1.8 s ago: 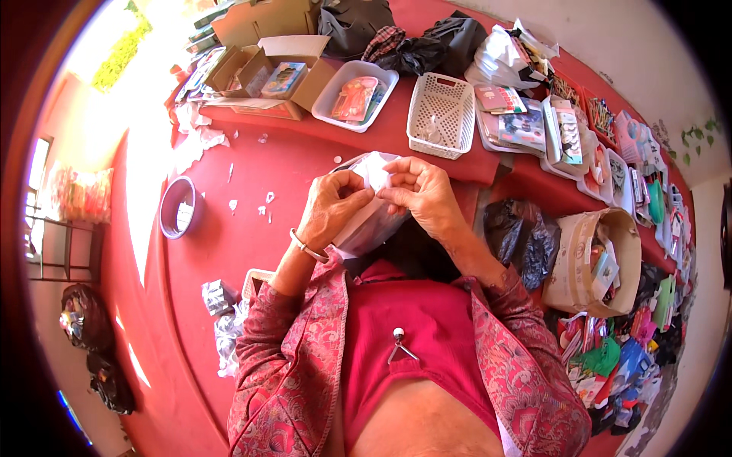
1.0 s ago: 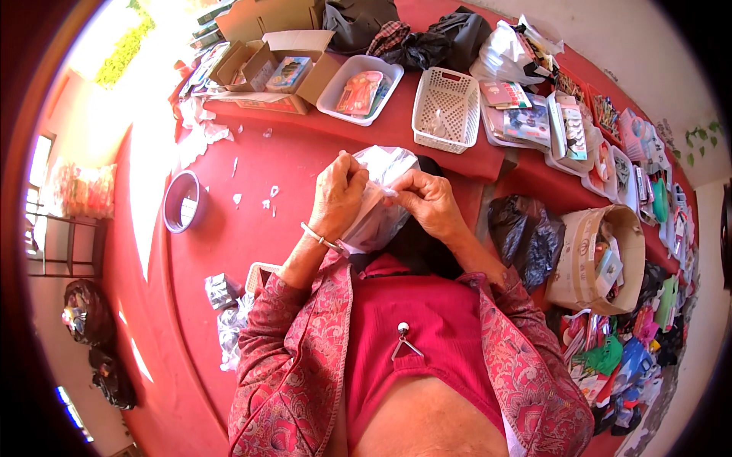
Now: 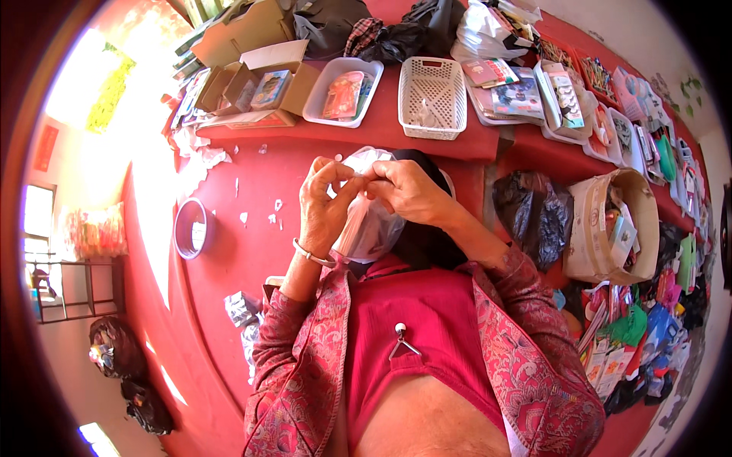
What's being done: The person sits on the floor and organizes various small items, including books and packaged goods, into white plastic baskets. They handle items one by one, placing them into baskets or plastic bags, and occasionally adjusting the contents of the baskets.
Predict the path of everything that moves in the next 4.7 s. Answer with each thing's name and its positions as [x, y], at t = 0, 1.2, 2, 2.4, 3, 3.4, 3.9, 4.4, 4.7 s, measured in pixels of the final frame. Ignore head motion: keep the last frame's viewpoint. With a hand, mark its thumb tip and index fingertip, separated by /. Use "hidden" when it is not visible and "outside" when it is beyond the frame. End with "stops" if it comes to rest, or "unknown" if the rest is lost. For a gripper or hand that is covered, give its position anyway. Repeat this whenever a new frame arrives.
left hand: [360, 181]/[353, 180] [359, 191]/[356, 194] [371, 202]/[365, 202] [369, 204]/[363, 206] [364, 202]/[364, 203] [362, 200]/[362, 202] [359, 197]/[359, 198] [361, 198]/[360, 201] [366, 200]/[364, 201]
right hand: [367, 188]/[366, 187] [363, 187]/[365, 177] [379, 196]/[377, 188] [383, 197]/[383, 189] [381, 192]/[383, 187] [379, 190]/[381, 185] [376, 191]/[380, 186] [376, 199]/[379, 191] [380, 201]/[384, 194]

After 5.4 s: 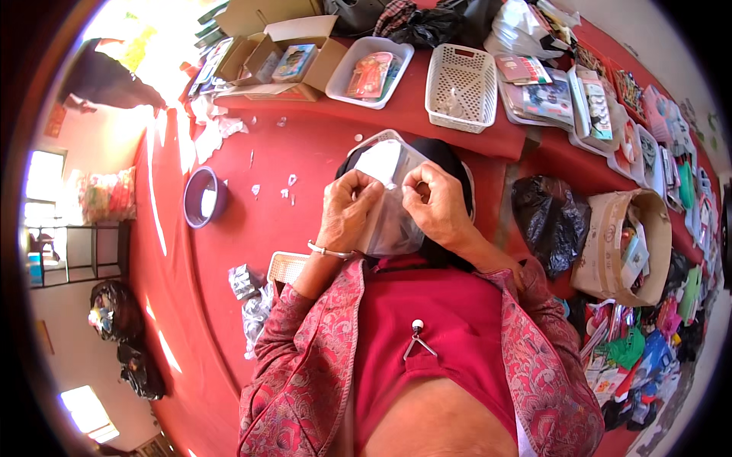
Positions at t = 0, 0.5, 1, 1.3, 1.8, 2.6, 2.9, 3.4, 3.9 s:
right hand: [408, 189]/[410, 187] [405, 192]/[406, 182] [396, 191]/[397, 180] [393, 193]/[393, 182] [391, 190]/[393, 185] [391, 185]/[393, 180] [392, 186]/[396, 182] [387, 194]/[389, 187] [389, 196]/[393, 192]

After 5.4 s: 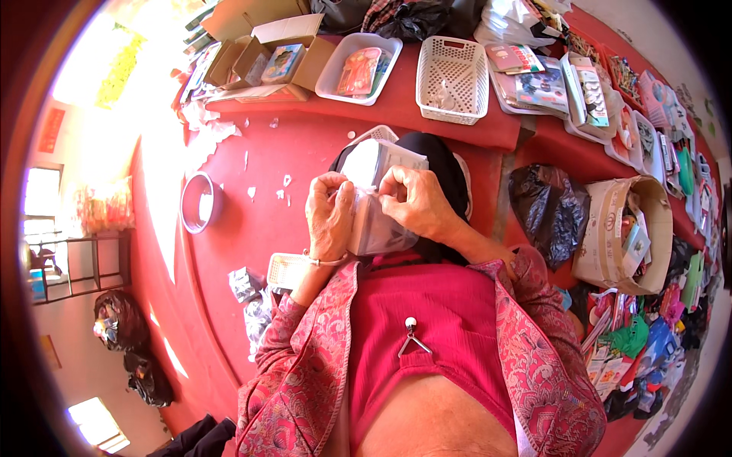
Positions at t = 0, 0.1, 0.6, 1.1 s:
container wrapped in a translucent white plastic bag: [382, 198] [381, 197] [386, 182] [293, 182]
left hand: [354, 190]/[340, 177] [367, 208]/[334, 174] [375, 217]/[363, 169] [283, 212]/[278, 191]
right hand: [385, 199]/[388, 194] [387, 199]/[389, 194] [417, 167]/[412, 154] [349, 141]/[345, 116]

